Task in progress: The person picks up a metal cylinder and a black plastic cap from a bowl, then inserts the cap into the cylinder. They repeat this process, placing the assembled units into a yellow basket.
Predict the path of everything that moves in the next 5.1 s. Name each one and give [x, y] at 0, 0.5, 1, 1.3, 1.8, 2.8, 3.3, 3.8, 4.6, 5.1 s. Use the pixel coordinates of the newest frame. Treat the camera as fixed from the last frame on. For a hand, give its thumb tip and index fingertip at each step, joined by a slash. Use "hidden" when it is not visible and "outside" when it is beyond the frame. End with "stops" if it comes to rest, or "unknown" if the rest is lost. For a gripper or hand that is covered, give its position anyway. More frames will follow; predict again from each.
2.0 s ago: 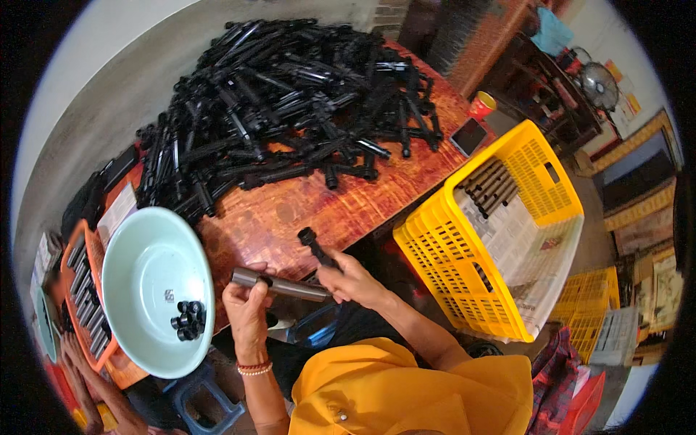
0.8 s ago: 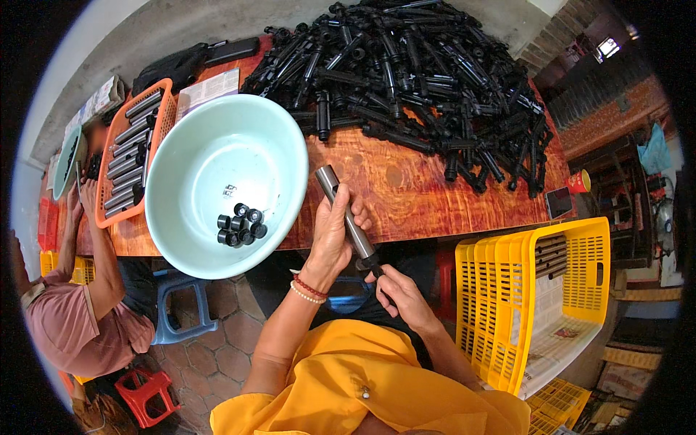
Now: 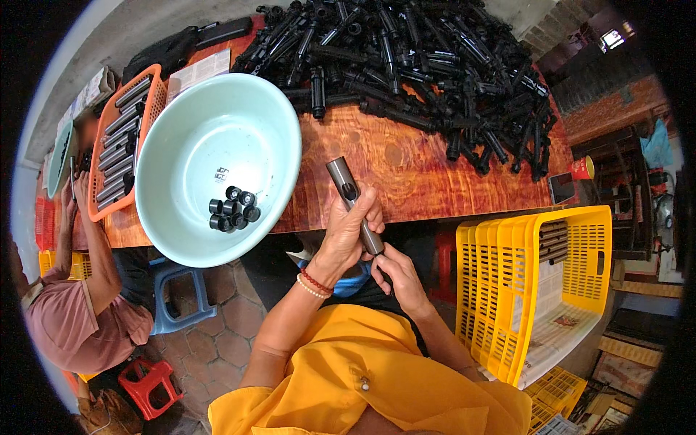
metal cylinder with side slot: [356, 207] [355, 208] [340, 194] [345, 190] [340, 196] [367, 202] [367, 206] stops
long black plastic insert: [385, 272] [386, 270] [389, 255] [397, 247] [397, 240] [416, 246] [406, 243] stops
left hand: [372, 189]/[365, 196] [372, 189]/[366, 200] [317, 161]/[345, 191] [340, 157]/[350, 182] [343, 165]/[342, 193] [378, 175]/[369, 199] [377, 181]/[370, 201] [369, 178]/[364, 199] stops
right hand: [380, 255]/[366, 259] [381, 257]/[375, 267] [384, 259]/[378, 246] [396, 251]/[403, 236] [402, 252]/[408, 229] [463, 236]/[428, 189] [446, 220]/[439, 187] [384, 246]/[402, 228] stops

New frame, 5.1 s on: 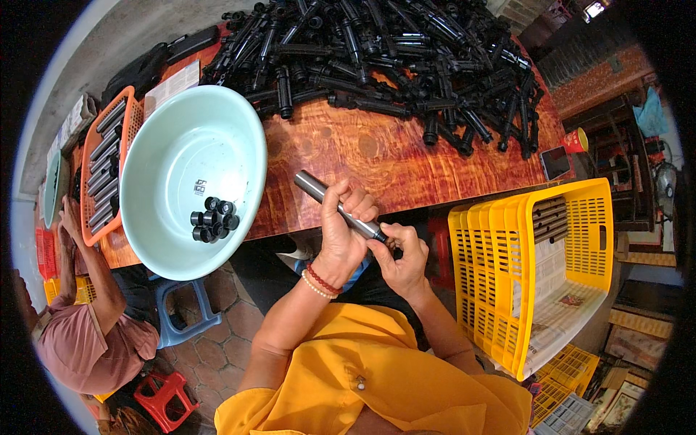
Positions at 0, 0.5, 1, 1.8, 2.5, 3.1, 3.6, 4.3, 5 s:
metal cylinder with side slot: [339, 207] [351, 209] [327, 169] [344, 151] [338, 158] [332, 160] [331, 161] [332, 163] hidden
left hand: [343, 179]/[339, 201] [362, 184]/[357, 209] [356, 163]/[342, 179] [350, 168]/[335, 163] [350, 153]/[333, 163] [347, 156]/[333, 158] [349, 159]/[337, 155] [350, 159]/[338, 151] [360, 183]/[357, 175]
right hand: [366, 244]/[383, 225] [419, 230]/[420, 173] [419, 196]/[410, 209] [206, 215]/[201, 213] [199, 222]/[193, 217] [327, 157]/[325, 137] [325, 161]/[320, 142] [321, 168]/[305, 136] [297, 195]/[272, 154]

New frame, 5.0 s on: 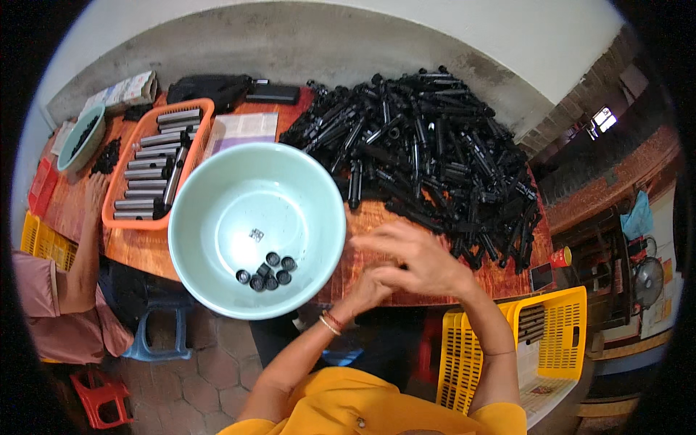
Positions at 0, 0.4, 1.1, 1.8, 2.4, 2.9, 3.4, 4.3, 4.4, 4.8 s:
metal cylinder with side slot: hidden hidden hidden hidden [401, 279] [151, 175] hidden hidden hidden hidden
small black plastic cap: hidden hidden hidden hidden [413, 275] [151, 153] hidden hidden hidden hidden
left hand: [398, 277]/[396, 271] [394, 282]/[393, 275] [401, 280]/[400, 272] [398, 289]/[397, 279] [410, 282]/[395, 282] [163, 197]/[156, 173] [133, 181]/[145, 157] [386, 293]/[390, 285] [395, 286]/[395, 275] [381, 281]/[377, 276]
right hand: [373, 278]/[361, 240] [344, 273]/[349, 254] [351, 257]/[369, 259] [343, 265]/[367, 268] [431, 223]/[416, 210] [408, 261]/[413, 247] [395, 267]/[400, 256] [546, 345]/[544, 340] [540, 346]/[535, 348] [512, 340]/[508, 349]

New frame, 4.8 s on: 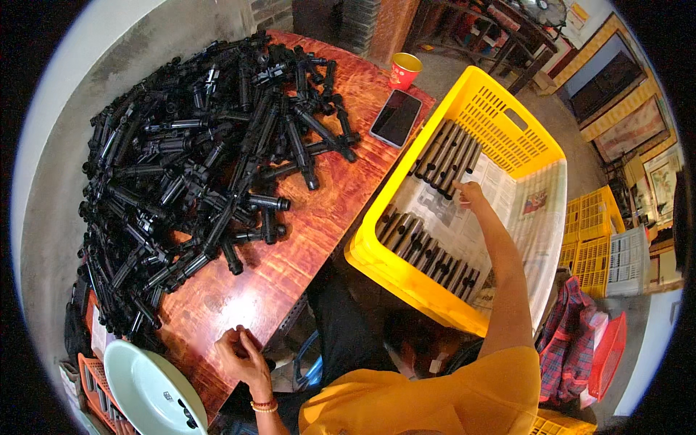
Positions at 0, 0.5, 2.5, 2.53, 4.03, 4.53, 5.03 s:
metal cylinder with side slot: hidden hidden [477, 159] [483, 157] [212, 302] [213, 288] [223, 330]
metal cylinder: hidden hidden hidden hidden [176, 370] [175, 375] [170, 391]
left hand: [240, 333]/[235, 331] [241, 337]/[237, 334] [249, 332]/[246, 329] [249, 331]/[246, 328] [243, 336]/[190, 335] [244, 344]/[189, 343] [232, 361]/[189, 357]
right hand: [453, 181]/[460, 190] [446, 169]/[450, 172] [469, 155]/[463, 152] [471, 150]/[468, 146] [222, 311]/[200, 277] [230, 300]/[224, 284] [245, 336]/[229, 320]

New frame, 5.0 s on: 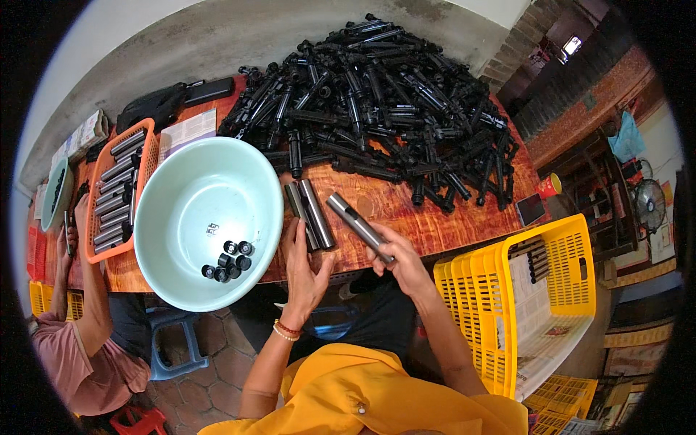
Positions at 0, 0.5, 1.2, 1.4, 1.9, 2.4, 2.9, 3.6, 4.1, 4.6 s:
metal cylinder with side slot: [360, 227] [316, 262] [310, 252] [324, 239] [333, 245] [343, 226] [350, 235] [358, 244] stops
long black plastic insert: [367, 171] [367, 171] [369, 235] [360, 255] [365, 261] [378, 295] [380, 300] [386, 313] [382, 307] [386, 307]
left hand: [332, 255]/[301, 220] [321, 251]/[331, 255] [324, 240]/[328, 238] [342, 234]/[341, 232] [352, 240]/[352, 241] [349, 208]/[351, 217] [359, 219]/[359, 232] [369, 231]/[368, 244] [374, 235]/[371, 250] [374, 238]/[374, 251]
right hand: [381, 244]/[367, 226] [376, 193]/[378, 181] [375, 250]/[374, 229] [368, 276]/[369, 250] [364, 269]/[361, 262] [379, 292]/[367, 294] [377, 291]/[365, 297] [382, 288]/[365, 294] [380, 290]/[369, 298] [379, 291]/[373, 297]

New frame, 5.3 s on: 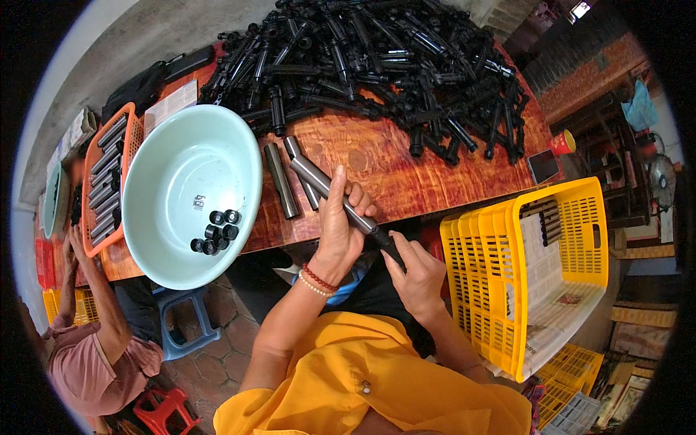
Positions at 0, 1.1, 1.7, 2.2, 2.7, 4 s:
metal cylinder with side slot: [333, 195] [333, 180] [368, 201] [369, 206] [351, 203] [347, 205]
long black plastic insert: [391, 250] [403, 241] [415, 253] [408, 250] [391, 245] [390, 241]
left hand: [338, 167]/[346, 188] [353, 161]/[350, 182] [380, 176]/[377, 196] [384, 186]/[381, 206] [360, 179]/[359, 199] [355, 179]/[355, 201]
right hand: [387, 254]/[395, 232] [457, 266]/[456, 199] [459, 250]/[449, 184] [449, 236]/[434, 175] [381, 257]/[398, 242] [443, 266]/[466, 223]

